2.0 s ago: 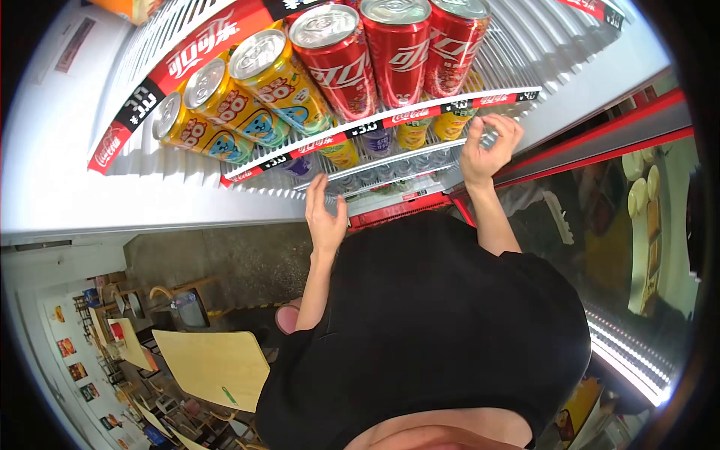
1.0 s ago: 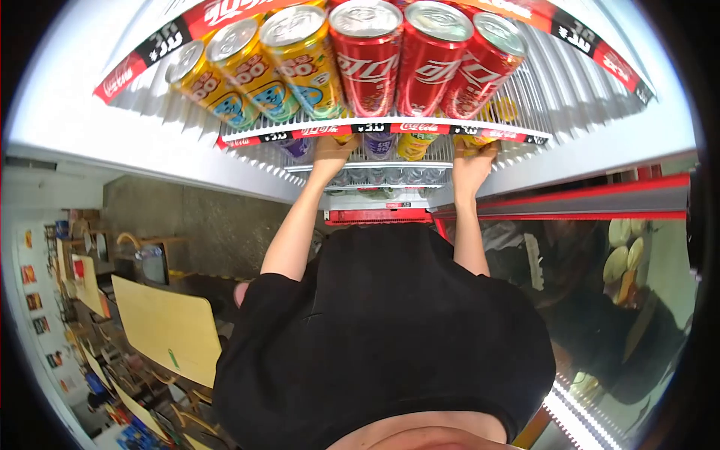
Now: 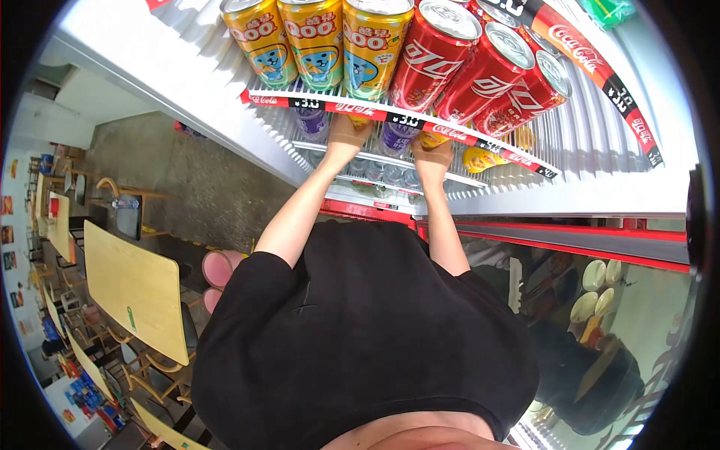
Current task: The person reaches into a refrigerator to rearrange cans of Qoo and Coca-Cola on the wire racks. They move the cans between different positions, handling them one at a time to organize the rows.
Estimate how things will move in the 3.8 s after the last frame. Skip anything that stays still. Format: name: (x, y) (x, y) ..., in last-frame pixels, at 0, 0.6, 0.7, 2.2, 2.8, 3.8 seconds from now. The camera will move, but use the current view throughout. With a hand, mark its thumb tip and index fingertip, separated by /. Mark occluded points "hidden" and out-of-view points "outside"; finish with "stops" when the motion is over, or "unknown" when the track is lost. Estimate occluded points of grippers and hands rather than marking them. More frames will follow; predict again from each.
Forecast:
yellow lemon drink can: (360, 117) (359, 126) (359, 126) (340, 126) (320, 127) (317, 123)
yellow lemon drink can: (434, 138) (432, 141) (433, 141) (431, 143) (429, 144) (419, 138)
left hand: (371, 123)/(360, 108) (324, 139)/(291, 121) (326, 132)/(294, 114) (354, 136)/(333, 110) (334, 144)/(306, 124) (385, 122)/(380, 109)

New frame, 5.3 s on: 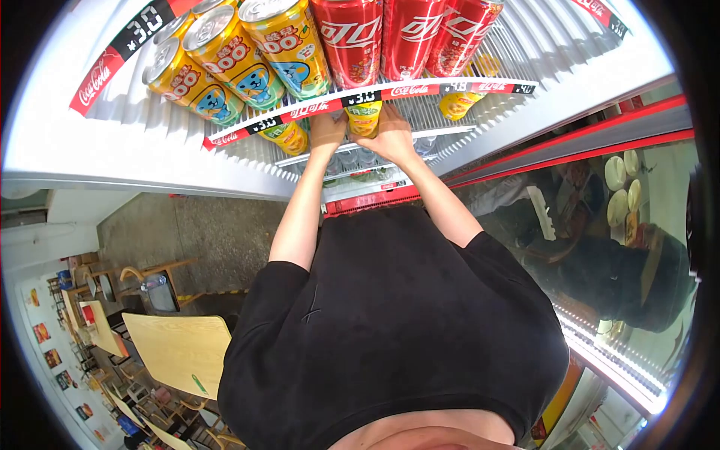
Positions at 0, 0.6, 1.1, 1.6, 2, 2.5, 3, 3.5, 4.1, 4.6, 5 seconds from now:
right hand: (354, 136)/(373, 111) (354, 137)/(374, 108) (353, 136)/(376, 108) (353, 137)/(377, 108) (353, 137)/(376, 109) (398, 108)/(418, 91) (406, 85)/(419, 73) (407, 78)/(415, 73) (416, 72)/(424, 61) (405, 86)/(415, 76) (402, 101)/(424, 89)

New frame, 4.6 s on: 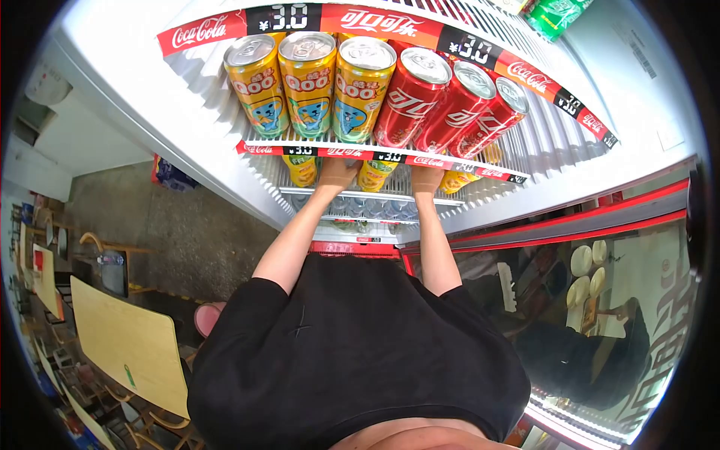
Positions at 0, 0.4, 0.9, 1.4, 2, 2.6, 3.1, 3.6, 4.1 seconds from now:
right hand: (415, 153)/(425, 146) (410, 166)/(431, 160) stops

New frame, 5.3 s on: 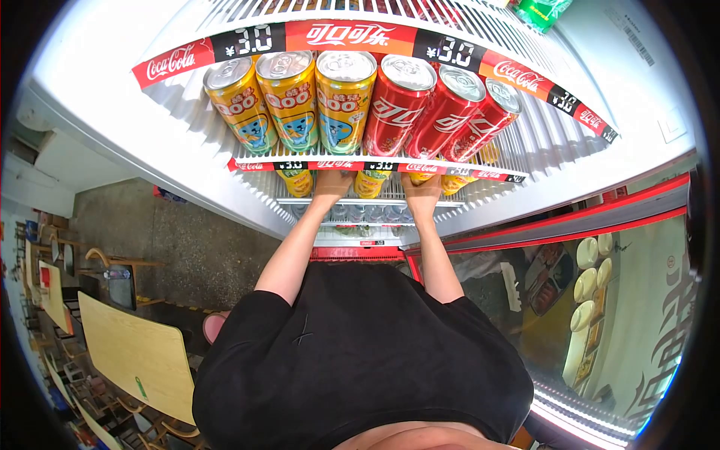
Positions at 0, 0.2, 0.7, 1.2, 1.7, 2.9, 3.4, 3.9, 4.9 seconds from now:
yellow lemon drink can: (370, 182) (370, 182) (370, 182) (370, 182) (370, 182) (370, 182) (370, 182) (374, 179) (390, 175)
left hand: (354, 171)/(350, 158) (355, 172)/(350, 157) (354, 171)/(349, 160) (355, 170)/(349, 159) (355, 171)/(348, 159) (354, 177)/(340, 157) (354, 177)/(341, 157) (355, 180)/(344, 162) (363, 187)/(353, 170)

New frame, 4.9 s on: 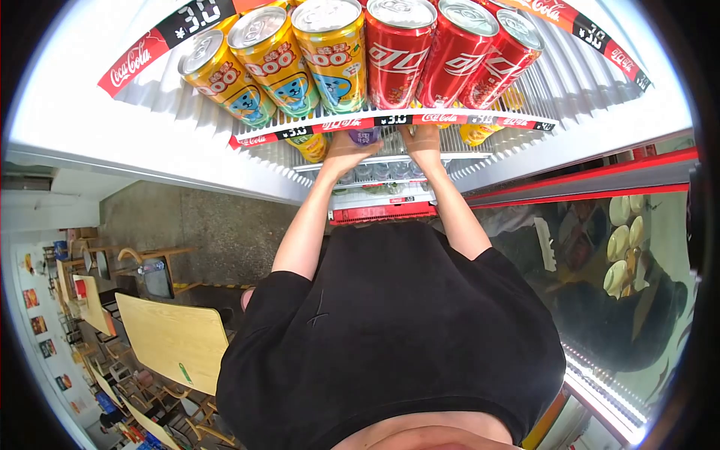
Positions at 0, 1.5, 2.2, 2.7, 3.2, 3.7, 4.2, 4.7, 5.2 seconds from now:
left hand: (381, 144)/(369, 128) (382, 142)/(370, 132) (382, 145)/(369, 127) (381, 146)/(369, 127) (381, 144)/(368, 126) (383, 139)/(364, 117) (331, 176)/(304, 161) (331, 138)/(283, 118) (330, 143)/(309, 122)

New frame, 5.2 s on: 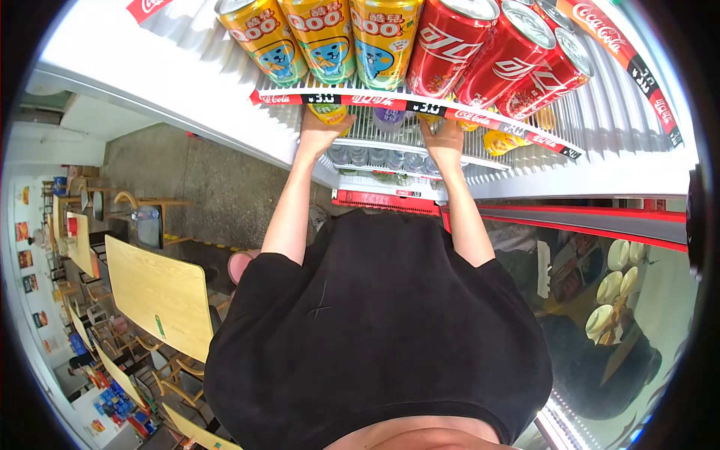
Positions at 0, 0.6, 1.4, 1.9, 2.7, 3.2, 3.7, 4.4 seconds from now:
yellow lemon drink can: (327, 110) (329, 112) (332, 111) (335, 111) (335, 111) (334, 113) (337, 113) (351, 117)
left hand: (352, 120)/(335, 95) (354, 122)/(340, 104) (354, 127)/(338, 103) (354, 127)/(337, 103) (355, 127)/(329, 96) (356, 124)/(324, 90) (359, 122)/(326, 89) (361, 131)/(338, 115)

